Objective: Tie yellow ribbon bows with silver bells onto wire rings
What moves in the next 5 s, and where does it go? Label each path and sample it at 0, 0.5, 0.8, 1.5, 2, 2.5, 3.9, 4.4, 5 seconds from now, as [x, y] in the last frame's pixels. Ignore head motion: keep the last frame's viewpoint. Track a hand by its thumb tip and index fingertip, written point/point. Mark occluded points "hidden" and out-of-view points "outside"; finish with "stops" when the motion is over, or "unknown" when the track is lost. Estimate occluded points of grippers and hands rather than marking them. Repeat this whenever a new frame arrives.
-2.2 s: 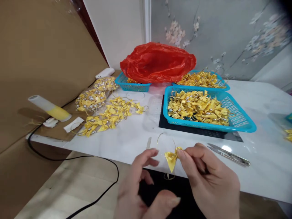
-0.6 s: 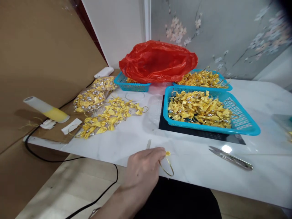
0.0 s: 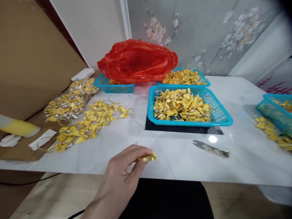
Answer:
yellow ribbon bow with silver bell and loop: [150, 158] [159, 158] [167, 128] [188, 106] [190, 113] [192, 115] [192, 117] [193, 118] [184, 116]
metal thread snips: [212, 149] [212, 149] [212, 146] [237, 141] [210, 123] [206, 125] [205, 127] [209, 125] [205, 136]
left hand: [149, 157]/[155, 157] [161, 155]/[158, 156] [164, 127]/[163, 128] [188, 109]/[183, 107] [189, 114]/[185, 116] [192, 117]/[187, 118] [194, 120]/[187, 120] [195, 121]/[187, 121] [184, 118]/[180, 118]

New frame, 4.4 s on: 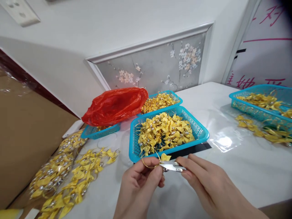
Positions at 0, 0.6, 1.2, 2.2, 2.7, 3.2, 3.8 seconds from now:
yellow ribbon bow with silver bell and loop: [164, 159] [157, 159] [166, 175] [162, 182] [153, 176] [144, 181] [164, 196]
metal thread snips: [176, 167] [181, 176] [182, 164] [183, 181] [187, 171] [217, 173] [223, 170]
left hand: [164, 164]/[161, 163] [156, 161]/[155, 161] [164, 173]/[162, 173] [160, 176]/[162, 181] [150, 175]/[151, 178] [142, 181]/[137, 176] [166, 196]/[159, 180]
right hand: [184, 169]/[175, 165] [189, 178]/[178, 175] [168, 177]/[163, 168] [189, 183]/[182, 178] [181, 176]/[179, 181] [223, 181]/[216, 172] [168, 190]/[170, 205]

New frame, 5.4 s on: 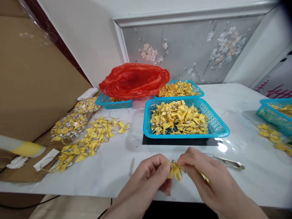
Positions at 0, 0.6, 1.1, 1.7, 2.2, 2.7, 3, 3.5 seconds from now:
yellow ribbon bow with silver bell and loop: [175, 170] [168, 169] [168, 169] [161, 167] [134, 174] [113, 185] [114, 185] [121, 185]
left hand: [170, 160]/[170, 177] [161, 160]/[169, 174] [169, 173]/[174, 188] [165, 164]/[166, 174] [130, 164]/[134, 178] [106, 179]/[115, 190] [105, 187]/[117, 178] [105, 181]/[122, 175]
right hand: [184, 164]/[180, 173] [179, 173]/[172, 179] [169, 166]/[168, 168] [163, 158]/[162, 168] [143, 167]/[141, 170] [120, 181]/[121, 182] [121, 181]/[124, 191] [126, 176]/[133, 185]

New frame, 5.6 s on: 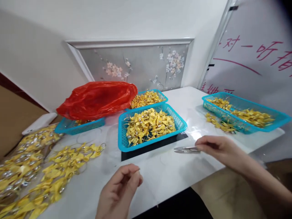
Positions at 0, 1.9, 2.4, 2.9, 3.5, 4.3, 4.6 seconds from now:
metal thread snips: [188, 150] [157, 154] stops
thin yellow thread: hidden hidden hidden [143, 200] [139, 198] [155, 191] [153, 191]

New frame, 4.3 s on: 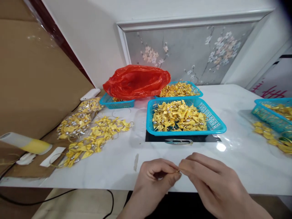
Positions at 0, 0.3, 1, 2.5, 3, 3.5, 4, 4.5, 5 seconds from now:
yellow ribbon bow with silver bell and loop: hidden hidden hidden hidden hidden [176, 126] [178, 176] [180, 169] [178, 168]
thin yellow thread: [179, 171] [177, 170] [174, 168] [156, 153] hidden hidden hidden hidden hidden
left hand: [182, 173]/[184, 182] [177, 171]/[177, 178] [173, 166]/[161, 167] [154, 151]/[150, 153] [161, 120]/[159, 119] [169, 114]/[167, 123] [180, 152]/[178, 164] [179, 165]/[176, 173] [177, 165]/[174, 170]

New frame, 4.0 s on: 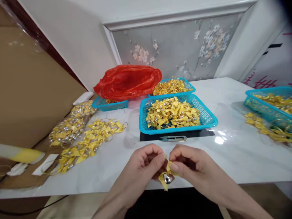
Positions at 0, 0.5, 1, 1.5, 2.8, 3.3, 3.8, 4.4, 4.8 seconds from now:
yellow ribbon bow with silver bell and loop: [167, 175] [170, 168] [168, 167] [174, 176] [176, 179] [172, 169] [172, 168] [172, 175] [172, 171]
left hand: [169, 151]/[167, 163] [168, 164]/[167, 172] [167, 164]/[165, 169] [174, 171]/[170, 182] [169, 170]/[168, 168] [166, 165]/[167, 165] [161, 164]/[162, 156] [169, 164]/[169, 177] [159, 157]/[165, 164]
right hand: [170, 161]/[172, 169] [175, 157]/[178, 169] [176, 157]/[175, 157] [164, 155]/[176, 174] [177, 166]/[179, 178] [177, 165]/[177, 165] [175, 160]/[179, 175] [177, 169]/[178, 181] [176, 164]/[178, 175]

